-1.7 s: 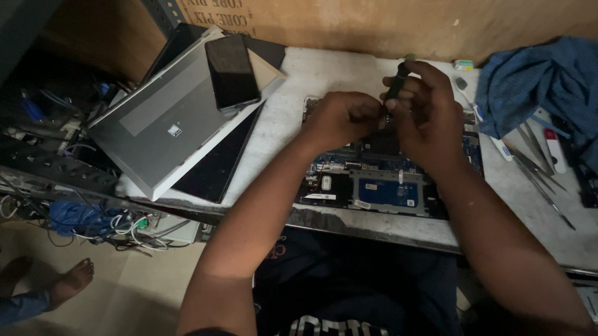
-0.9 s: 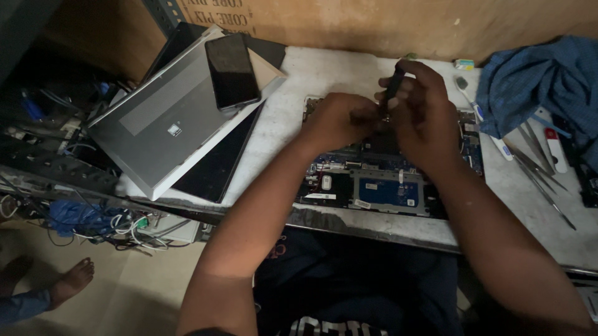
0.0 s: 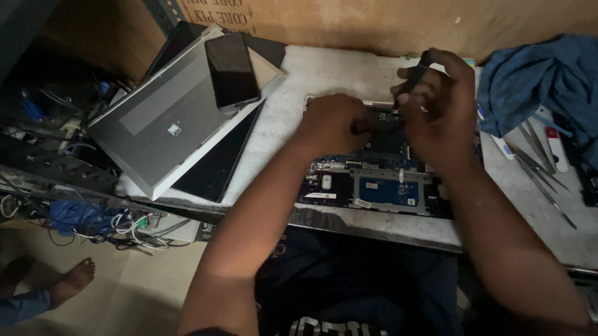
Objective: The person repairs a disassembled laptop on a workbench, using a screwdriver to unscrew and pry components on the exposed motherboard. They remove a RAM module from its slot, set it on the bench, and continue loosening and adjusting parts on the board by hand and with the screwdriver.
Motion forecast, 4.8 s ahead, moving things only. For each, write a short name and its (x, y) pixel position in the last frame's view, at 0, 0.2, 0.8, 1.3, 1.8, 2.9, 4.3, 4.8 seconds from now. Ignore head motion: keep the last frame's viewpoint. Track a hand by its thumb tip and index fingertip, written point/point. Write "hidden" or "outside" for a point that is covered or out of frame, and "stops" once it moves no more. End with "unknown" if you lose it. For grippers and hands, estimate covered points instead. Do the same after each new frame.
dark green precision screwdriver: (412, 79) (413, 79) (419, 76) (419, 74) (413, 75) (400, 80) (395, 79) (390, 81)
left hand: (365, 139)/(372, 127) (366, 139)/(367, 132) (368, 120)/(371, 114) (309, 105)/(305, 100) (274, 121)/(276, 114) (375, 106)/(387, 86) (385, 106)/(382, 89) (378, 108)/(381, 88)
right hand: (405, 97)/(432, 60) (406, 96)/(434, 60) (411, 94)/(443, 56) (410, 93)/(442, 58) (405, 85)/(439, 55) (389, 83)/(413, 65) (387, 85)/(408, 73) (376, 93)/(399, 67)

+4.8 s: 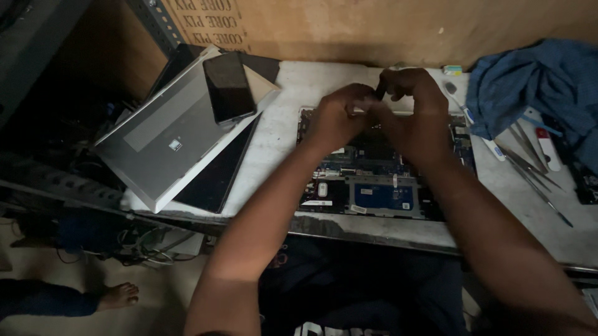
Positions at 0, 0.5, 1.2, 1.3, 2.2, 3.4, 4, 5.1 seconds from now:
left hand: (372, 117)/(374, 97) (368, 116)/(370, 100) (371, 118)/(374, 105) (368, 115)/(369, 105) (366, 117)/(370, 103) (366, 122)/(371, 112) (365, 125)/(370, 112) (361, 110)/(365, 95)
right hand: (367, 102)/(387, 77) (365, 106)/(382, 73) (379, 101)/(390, 68) (371, 106)/(387, 69) (386, 96)/(395, 62) (385, 95)/(400, 59) (373, 101)/(395, 67) (370, 91)/(389, 68)

